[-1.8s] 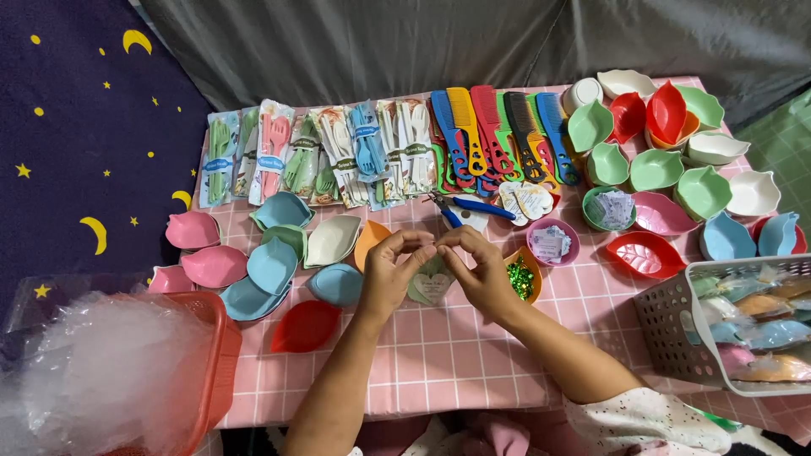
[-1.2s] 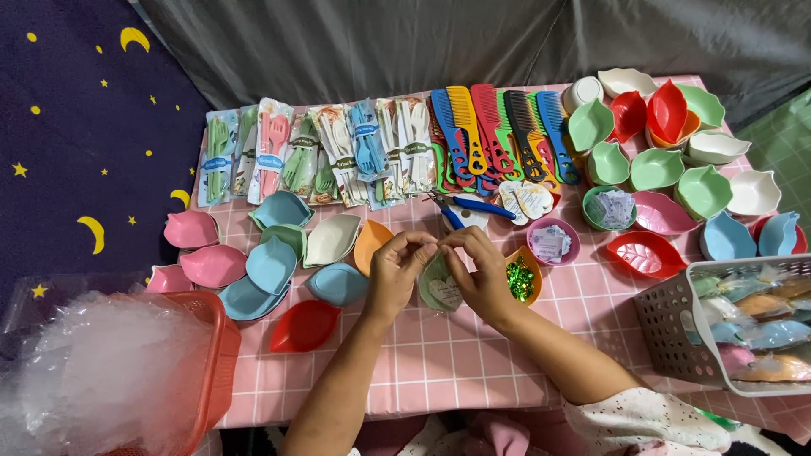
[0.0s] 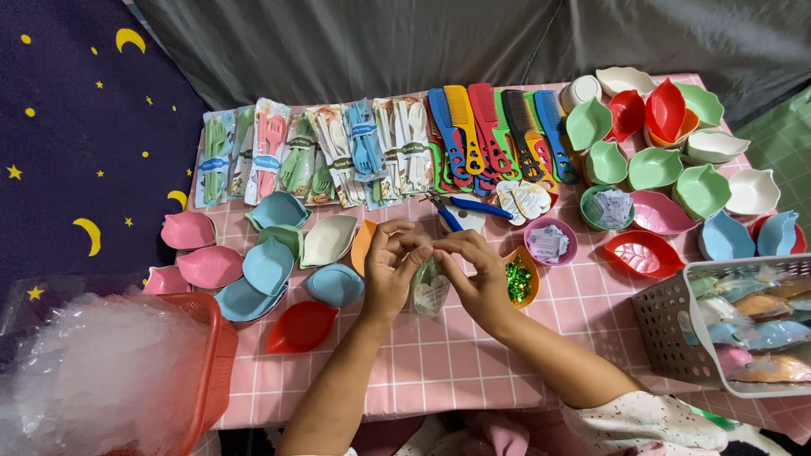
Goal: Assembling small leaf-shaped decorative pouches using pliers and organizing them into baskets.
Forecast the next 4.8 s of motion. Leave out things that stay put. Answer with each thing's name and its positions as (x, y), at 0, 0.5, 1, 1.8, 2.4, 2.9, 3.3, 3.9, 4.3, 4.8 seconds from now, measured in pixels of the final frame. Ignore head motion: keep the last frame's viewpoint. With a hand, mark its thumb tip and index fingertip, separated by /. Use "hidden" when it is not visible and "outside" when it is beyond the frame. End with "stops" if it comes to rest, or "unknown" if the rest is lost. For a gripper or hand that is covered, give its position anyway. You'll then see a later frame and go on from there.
green leaf dish in clear pouch with heart tag: (430, 286) (428, 279) (436, 286) (436, 284) (435, 276) (433, 272) (435, 271) (443, 270) (432, 282) (434, 278)
left hand: (425, 248)/(414, 230) (427, 242)/(428, 223) (443, 256)/(448, 245) (440, 253)/(449, 252) (436, 249)/(446, 242) (436, 255)/(431, 235) (432, 248)/(427, 248) (435, 250)/(426, 258) (426, 242)/(424, 244) (436, 248)/(430, 229)
right hand: (436, 252)/(430, 245) (442, 249)/(439, 248) (446, 248)/(431, 241) (446, 245)/(440, 247) (445, 246)/(438, 242) (434, 254)/(433, 243) (428, 261)/(436, 257) (428, 261)/(433, 257) (432, 251)/(431, 249) (452, 237)/(447, 238)

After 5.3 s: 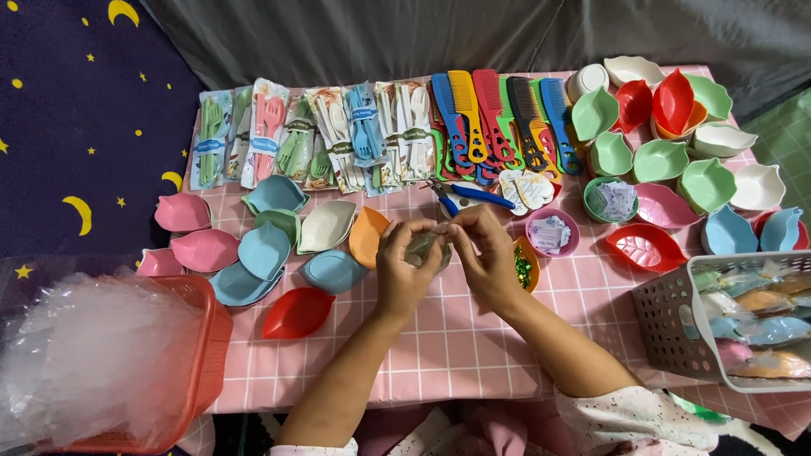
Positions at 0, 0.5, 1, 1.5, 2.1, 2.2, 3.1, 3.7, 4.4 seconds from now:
green leaf dish in clear pouch with heart tag: (427, 251) (427, 251) (429, 252) (428, 255) (432, 260) (436, 261) (445, 267) (438, 270) (437, 264)
left hand: (437, 241)/(433, 230) (449, 241)/(443, 229) (451, 243)/(442, 237) (437, 237)/(437, 233) (442, 237)/(432, 216) (436, 231)/(434, 223) (429, 231)/(429, 233) (425, 228)/(426, 226) (440, 240)/(445, 231)
right hand: (453, 227)/(450, 227) (445, 230)/(439, 224) (447, 227)/(437, 225) (455, 224)/(446, 208) (451, 226)/(444, 229) (449, 227)/(442, 229) (432, 245)/(443, 239) (438, 229)/(433, 229) (456, 224)/(451, 228)

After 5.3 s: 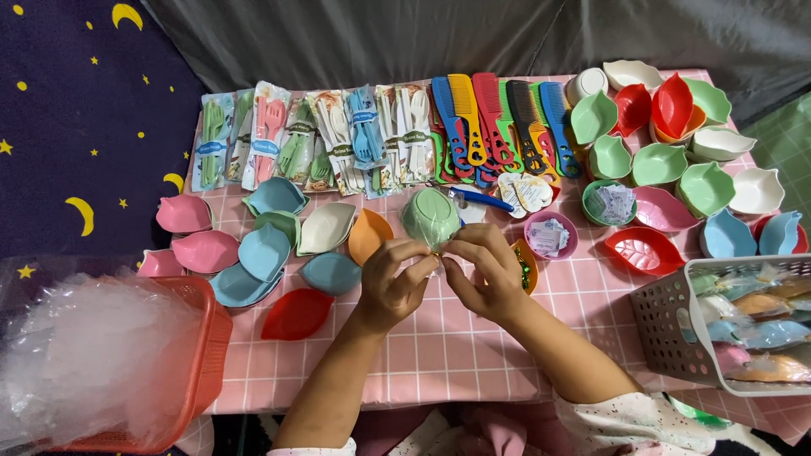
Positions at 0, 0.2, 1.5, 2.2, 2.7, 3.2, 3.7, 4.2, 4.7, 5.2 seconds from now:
green leaf dish in clear pouch with heart tag: (431, 220) (432, 218) (431, 243) (440, 271) (446, 276) (448, 281) (442, 279) (442, 271) stops
left hand: (433, 259)/(441, 262) (429, 258)/(439, 262) (435, 252)/(437, 246) (425, 242)/(429, 247) (424, 238)/(429, 244) (430, 238)/(435, 243) (435, 244)/(433, 235) (428, 240)/(430, 234) (441, 245)/(439, 237) (434, 242)/(433, 236)
right hand: (444, 257)/(443, 247) (444, 257)/(441, 252) (440, 251)/(437, 248) (427, 252)/(439, 257) (427, 256)/(441, 252) (434, 251)/(437, 248) (440, 242)/(441, 245) (449, 230)/(445, 231) (444, 235)/(439, 236) (449, 229)/(440, 224)

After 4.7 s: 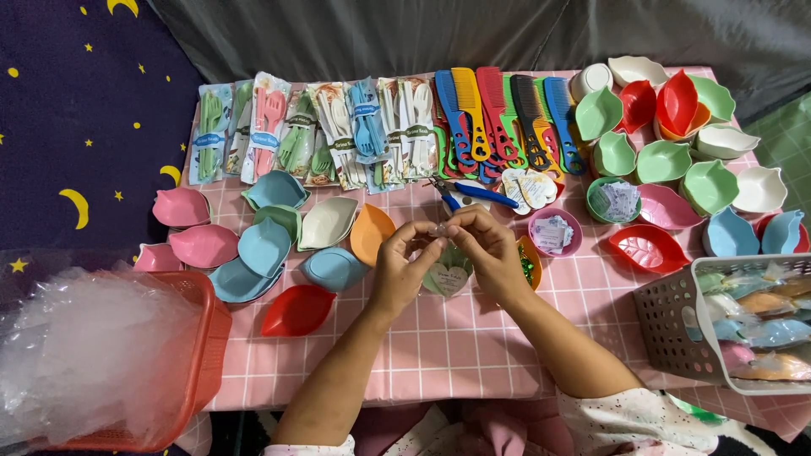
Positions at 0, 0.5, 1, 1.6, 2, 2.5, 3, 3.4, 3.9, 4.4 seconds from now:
green leaf dish in clear pouch with heart tag: (447, 269) (442, 265) (417, 228) (415, 224) (415, 228) (431, 238) (521, 266) (810, 241) outside outside
left hand: (446, 241)/(443, 232) (438, 237)/(437, 231) (376, 210)/(378, 215) (374, 204)/(372, 212) (374, 208)/(375, 218) (392, 215)/(389, 220) (473, 250)/(469, 245) (746, 230)/(753, 222) outside outside
right hand: (449, 230)/(443, 231) (454, 224)/(444, 219) (457, 224)/(453, 207) (425, 258)/(440, 205) (439, 262)/(441, 211) (450, 279)/(461, 217) (561, 291)/(564, 250) (802, 250)/outside outside outside

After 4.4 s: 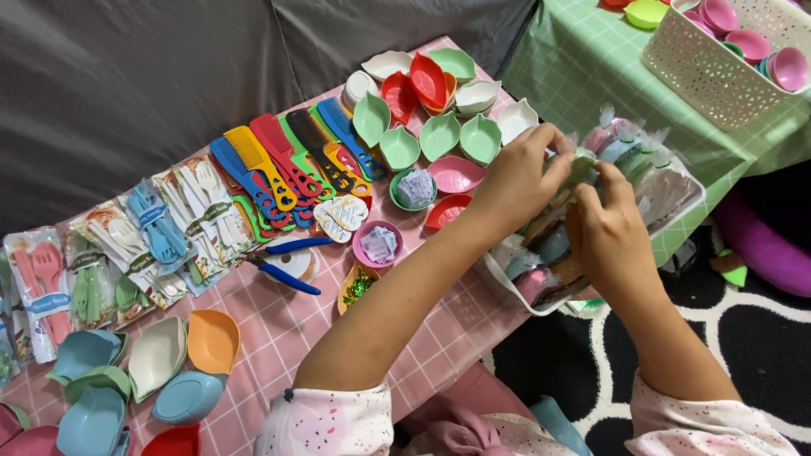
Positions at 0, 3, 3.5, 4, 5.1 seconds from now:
clear plastic bag: hidden hidden outside outside (277, 421)
left hand: (569, 158)/(563, 153) outside outside outside (271, 381)/(265, 378)

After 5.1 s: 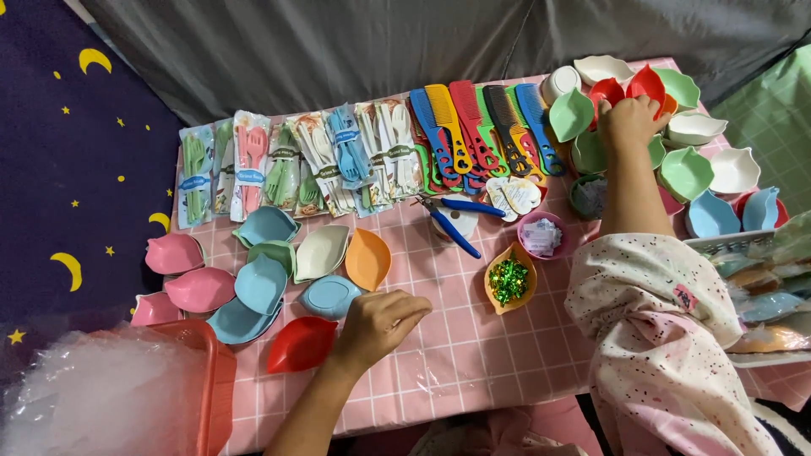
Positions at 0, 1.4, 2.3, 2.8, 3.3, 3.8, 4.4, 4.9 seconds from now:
red leaf-shaped dish: (646, 86) (421, 248) (427, 227) (426, 226) (432, 225) (425, 253) (428, 279) (438, 292)
clear plastic bag: (424, 348) (436, 265) (418, 319) (416, 323) (414, 332) (415, 331) (425, 309) (437, 300)
left hand: (428, 312)/(427, 307) (414, 271)/(422, 267) (421, 279)/(425, 279) (416, 273)/(423, 268) (416, 273)/(427, 275) (413, 269)/(422, 270) (419, 272)/(408, 238) (417, 268)/(431, 254)
right hand: (603, 99)/(629, 105) (447, 275)/(446, 273) (459, 213)/(427, 177) (458, 209)/(435, 183) (466, 205)/(444, 185) (439, 224)/(430, 213) (435, 247)/(435, 237) (442, 255)/(437, 253)

